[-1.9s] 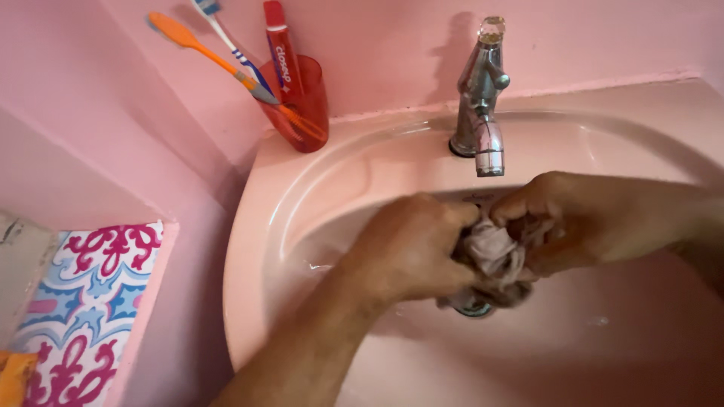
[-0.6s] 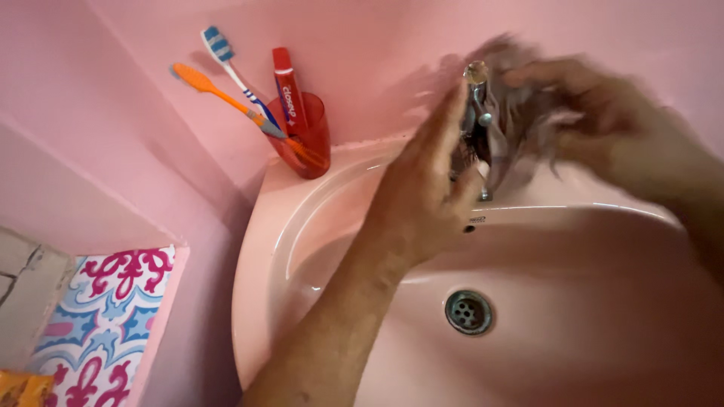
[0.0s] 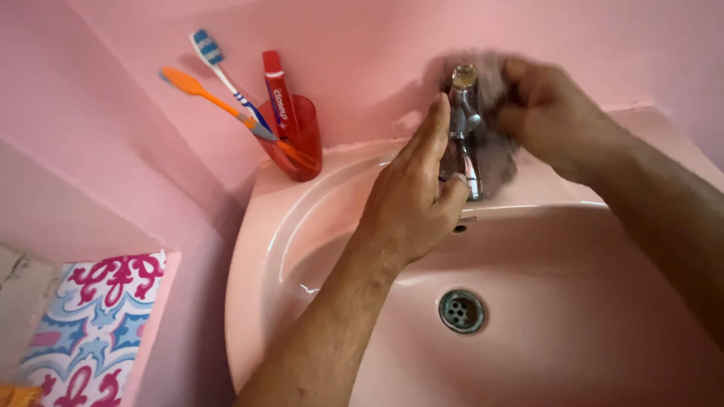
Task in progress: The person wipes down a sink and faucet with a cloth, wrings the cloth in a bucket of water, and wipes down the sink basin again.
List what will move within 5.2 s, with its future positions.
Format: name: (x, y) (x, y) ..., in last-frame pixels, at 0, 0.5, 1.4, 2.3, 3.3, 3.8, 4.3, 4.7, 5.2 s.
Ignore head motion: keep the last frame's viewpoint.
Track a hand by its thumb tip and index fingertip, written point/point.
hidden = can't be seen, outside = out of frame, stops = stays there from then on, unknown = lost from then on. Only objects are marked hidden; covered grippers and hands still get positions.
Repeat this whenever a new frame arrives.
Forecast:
crumpled grey-brown cloth: (486, 119) (492, 159) (401, 126) (450, 202) (519, 150) (551, 174) (512, 101) (507, 181) (522, 224)
left hand: (451, 178)/(437, 93) (452, 180)/(439, 95) (423, 111)/(372, 70) (447, 188)/(421, 127) (423, 188)/(428, 160) (464, 213)/(433, 120) (485, 212)/(454, 132) (490, 165)/(448, 111) (476, 221)/(448, 176)
right hand: (488, 124)/(465, 85) (484, 147)/(467, 120) (525, 214)/(518, 203) (495, 223)/(515, 196) (533, 149)/(544, 120) (553, 179)/(542, 142) (521, 110)/(527, 83) (513, 194)/(492, 158) (510, 239)/(483, 201)

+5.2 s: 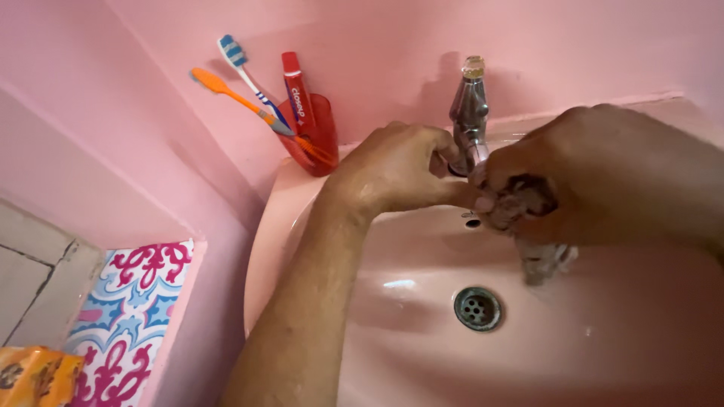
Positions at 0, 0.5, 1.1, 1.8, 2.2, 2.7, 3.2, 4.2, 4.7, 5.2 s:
crumpled grey-brown cloth: (529, 220) (399, 213) (331, 221) (459, 246) (536, 295) (510, 342) (546, 361) (627, 354) (602, 375) (599, 379)
left hand: (483, 217)/(457, 176) (409, 171)/(412, 163) (313, 220)/(321, 218) (370, 243)/(355, 232) (377, 248)/(362, 253) (378, 248)/(364, 252) (373, 248)/(362, 251) (381, 250)/(370, 249) (378, 256)/(368, 258) outside/(422, 380)
right hand: (517, 236)/(491, 199) (431, 233)/(395, 206) (370, 264)/(324, 240) (472, 285)/(439, 261) (529, 325)/(494, 302) (553, 346)/(487, 326) (548, 384)/(521, 363) (652, 401)/(628, 374) outside/(590, 399) outside/(562, 389)

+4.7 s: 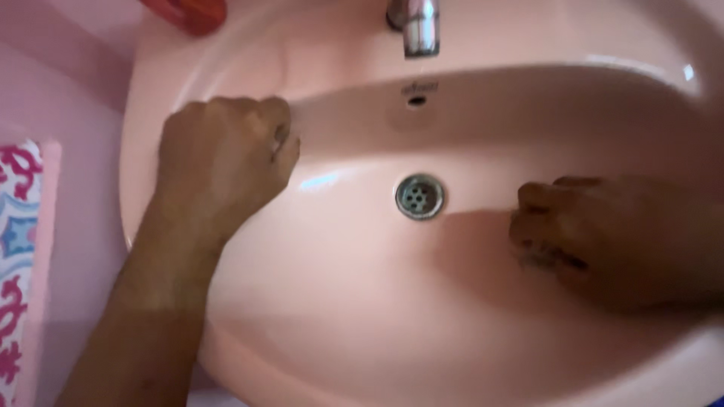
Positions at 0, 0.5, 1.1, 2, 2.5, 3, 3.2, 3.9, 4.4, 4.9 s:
crumpled grey-brown cloth: (545, 253) (544, 262) outside outside outside outside outside outside outside outside
left hand: (286, 135)/(273, 138) (340, 348)/(323, 308) outside outside/(524, 374) outside outside/(442, 403) outside/(582, 390) outside/(475, 404) outside outside
right hand: (560, 293)/(528, 277) (539, 294)/(501, 274) outside outside/(538, 367) outside outside outside (706, 384)/outside (659, 368)/(687, 345) (542, 348)/(555, 322)

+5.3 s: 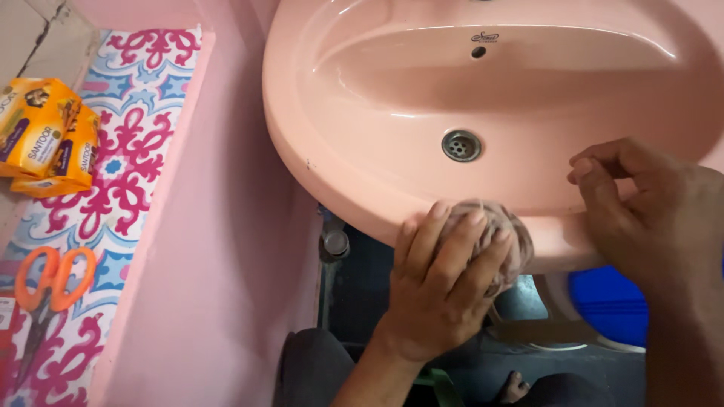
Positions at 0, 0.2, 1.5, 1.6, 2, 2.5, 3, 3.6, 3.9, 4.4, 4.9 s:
crumpled grey-brown cloth: (489, 240) (506, 222) (502, 214) (481, 239) (502, 212) (364, 149) (526, 226) (395, 158) (452, 204) (553, 195) (496, 205)
left hand: (500, 267)/(511, 233) (525, 232)/(508, 183) (521, 205)/(491, 196) (522, 196)/(487, 218) (524, 208)/(489, 210) (378, 143)/(343, 155) (566, 216)/(526, 243) (377, 172)/(377, 180) (460, 213)/(446, 216) (545, 210)/(511, 218) (492, 209)/(474, 220)
right hand: (583, 164)/(585, 158) (588, 157)/(590, 153) (591, 165)/(601, 159) (590, 164)/(598, 159) (590, 170)/(598, 164) (590, 172)/(596, 167) (594, 178)/(606, 173) (605, 175)/(608, 175) (601, 173)/(606, 175) (569, 194)/(559, 169) (525, 154)/(536, 163)

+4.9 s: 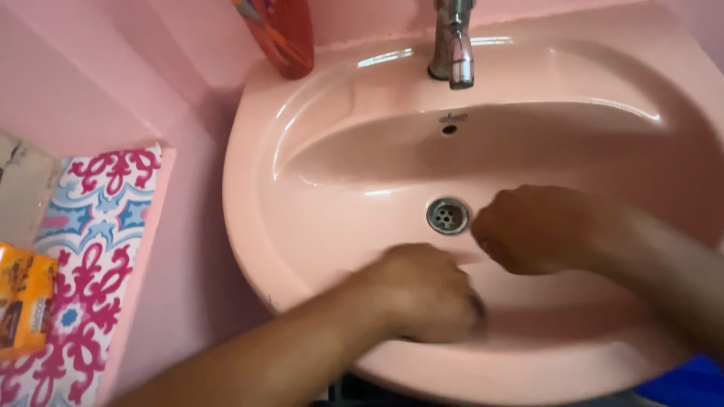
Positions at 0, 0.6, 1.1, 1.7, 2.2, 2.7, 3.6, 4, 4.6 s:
crumpled grey-brown cloth: (473, 311) (467, 299) (481, 308) (503, 263) (431, 270) (425, 286) (477, 245) (431, 297) (516, 274)
left hand: (467, 323)/(452, 324) (433, 311)/(470, 308) (474, 317)/(486, 319) (476, 288)/(543, 260) (454, 262)/(432, 254) (395, 263)/(393, 254) (391, 220)/(392, 186) (388, 218)/(392, 185) (453, 256)/(408, 241)
right hand: (501, 243)/(515, 249) (505, 214)/(505, 220) (521, 201)/(517, 209) (520, 197)/(522, 205) (459, 292)/(449, 210) (443, 307)/(410, 279) (470, 271)/(467, 258) (431, 300)/(418, 282) (513, 287)/(519, 285)

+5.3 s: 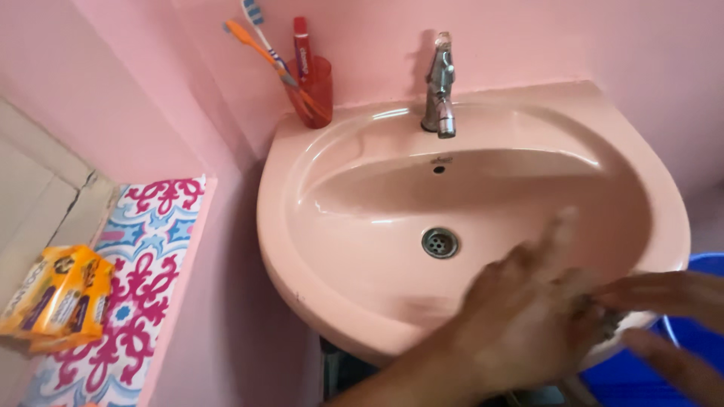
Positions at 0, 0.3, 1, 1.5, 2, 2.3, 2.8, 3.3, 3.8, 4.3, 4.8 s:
crumpled grey-brown cloth: (600, 317) (591, 289) (459, 359) (389, 312) (331, 273) (392, 333) (460, 377) (474, 346) (617, 343) (582, 321) (615, 332)
left hand: (593, 321)/(597, 282) (646, 372)/(635, 320) (451, 321)/(438, 277) (593, 374)/(585, 332) (325, 268)/(316, 228) (419, 342)/(400, 290) outside/(406, 310) (499, 382)/(430, 293) (523, 352)/(459, 351) (492, 338)/(464, 361) (474, 328)/(460, 357)
right hand: (596, 319)/(584, 298) (703, 303)/(679, 273) (508, 340)/(497, 296) (579, 335)/(556, 291) (535, 331)/(514, 290) (502, 344)/(486, 291) (460, 398)/(464, 318) (466, 397)/(464, 337) (612, 272)/(602, 279) (570, 374)/(576, 331) (565, 272)/(575, 298)

